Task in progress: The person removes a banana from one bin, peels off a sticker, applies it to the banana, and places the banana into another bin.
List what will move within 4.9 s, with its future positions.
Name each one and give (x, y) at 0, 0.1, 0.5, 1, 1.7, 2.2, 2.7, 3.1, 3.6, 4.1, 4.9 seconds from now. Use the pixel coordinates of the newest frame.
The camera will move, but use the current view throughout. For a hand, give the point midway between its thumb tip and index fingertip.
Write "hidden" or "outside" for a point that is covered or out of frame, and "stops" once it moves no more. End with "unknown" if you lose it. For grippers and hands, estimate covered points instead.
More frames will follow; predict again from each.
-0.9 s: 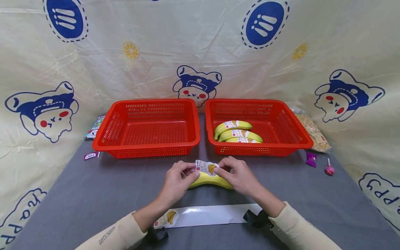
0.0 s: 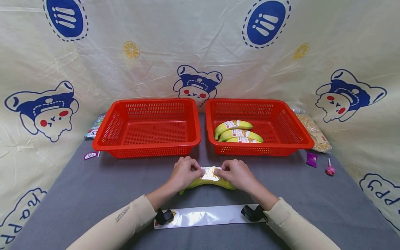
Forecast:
right hand: (224, 174) (224, 174) (224, 174) (225, 173) (220, 172) (218, 175) (218, 176) (216, 176) (219, 177) (218, 176) (220, 178)

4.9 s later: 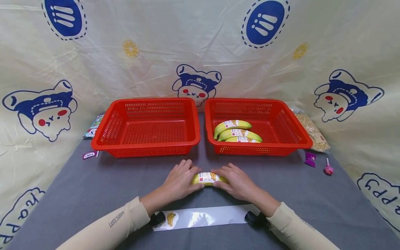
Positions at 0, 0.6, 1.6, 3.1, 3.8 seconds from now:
yellow banana: (208, 179) (207, 180) (206, 179) (242, 128) (242, 133)
white banana-print sticker: (208, 178) (208, 178) (209, 176) (245, 125) (244, 130)
left hand: (209, 178) (198, 182) (198, 175) (237, 130) (237, 133)
right hand: (220, 178) (252, 149) (265, 144) stops

